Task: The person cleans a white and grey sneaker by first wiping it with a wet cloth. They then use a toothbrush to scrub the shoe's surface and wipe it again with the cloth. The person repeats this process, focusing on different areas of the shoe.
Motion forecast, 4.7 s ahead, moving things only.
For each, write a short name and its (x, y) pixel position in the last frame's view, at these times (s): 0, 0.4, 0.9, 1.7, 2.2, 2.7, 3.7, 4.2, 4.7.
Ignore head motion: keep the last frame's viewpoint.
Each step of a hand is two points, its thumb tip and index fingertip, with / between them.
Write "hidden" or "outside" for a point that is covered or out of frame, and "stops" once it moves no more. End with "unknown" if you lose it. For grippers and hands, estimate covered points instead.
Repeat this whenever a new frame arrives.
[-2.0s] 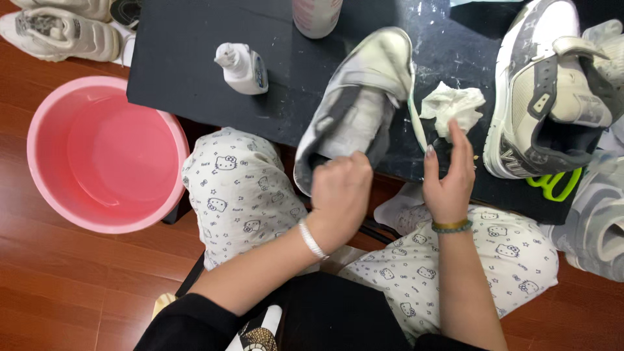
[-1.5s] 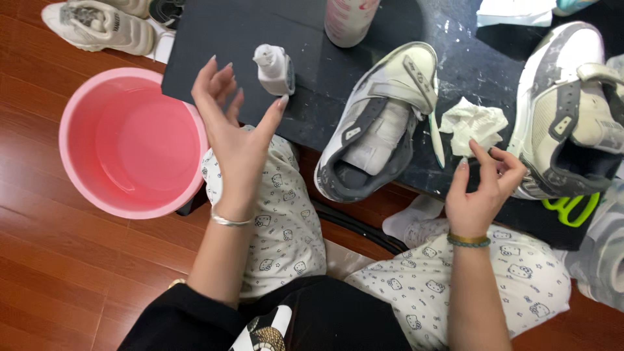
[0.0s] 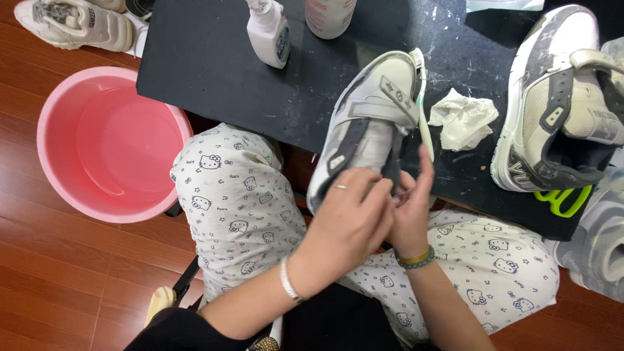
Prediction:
white and grey sneaker: (369, 127) (366, 136) (351, 124) (342, 121) (336, 123) (341, 129) (339, 135) stops
crumpled white wet wipe: (463, 120) (463, 120) (469, 122) (462, 128) (425, 113) (459, 170) (406, 179) (415, 95) (432, 131)
left hand: (383, 202)/(383, 170) (371, 204)/(373, 177) (317, 162)/(325, 166) (381, 149)/(397, 118) (374, 157)/(391, 122) (364, 159)/(390, 128) stops
right hand: (385, 184)/(423, 147) (452, 154)/(493, 115) (463, 138)/(481, 130) (474, 127)/(494, 121) (405, 149)/(413, 112) (463, 178)/(480, 156) (415, 207)/(418, 161) (419, 133)/(420, 102) (429, 174)/(410, 154)

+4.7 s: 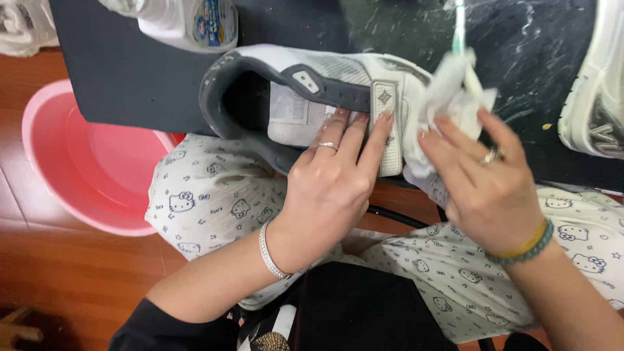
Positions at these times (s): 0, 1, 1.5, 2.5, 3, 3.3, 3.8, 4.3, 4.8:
crumpled white wet wipe: (450, 107) (421, 81) (422, 32) (517, 32) (426, 149) (471, 99) (438, 180) (431, 140) (487, 181)
left hand: (359, 159)/(381, 109) (361, 158)/(384, 111) (366, 158)/(385, 109) (353, 161)/(387, 116) (355, 156)/(387, 112) (355, 157)/(385, 112) (354, 163)/(386, 112) (351, 162)/(388, 109) (366, 175)/(411, 126)
right hand: (455, 157)/(423, 133) (420, 104)/(416, 62) (421, 56)/(426, 55) (491, 37)/(490, 2) (432, 181)/(411, 150) (482, 134)/(473, 85) (455, 189)/(439, 150) (429, 175)/(417, 133) (510, 204)/(531, 129)

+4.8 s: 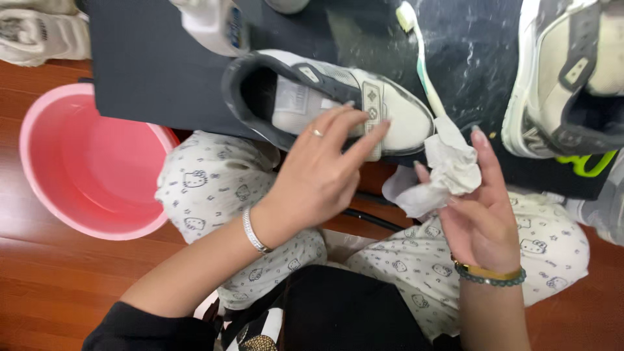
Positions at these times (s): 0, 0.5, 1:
white and grey sneaker: (327, 105) (284, 99) (284, 99)
crumpled white wet wipe: (444, 171) (447, 91) (366, 32)
left hand: (349, 160)/(385, 115) (424, 112)/(437, 73) (387, 49)/(409, 15)
right hand: (460, 187)/(474, 130) (439, 129)/(471, 89) (376, 76)/(385, 3)

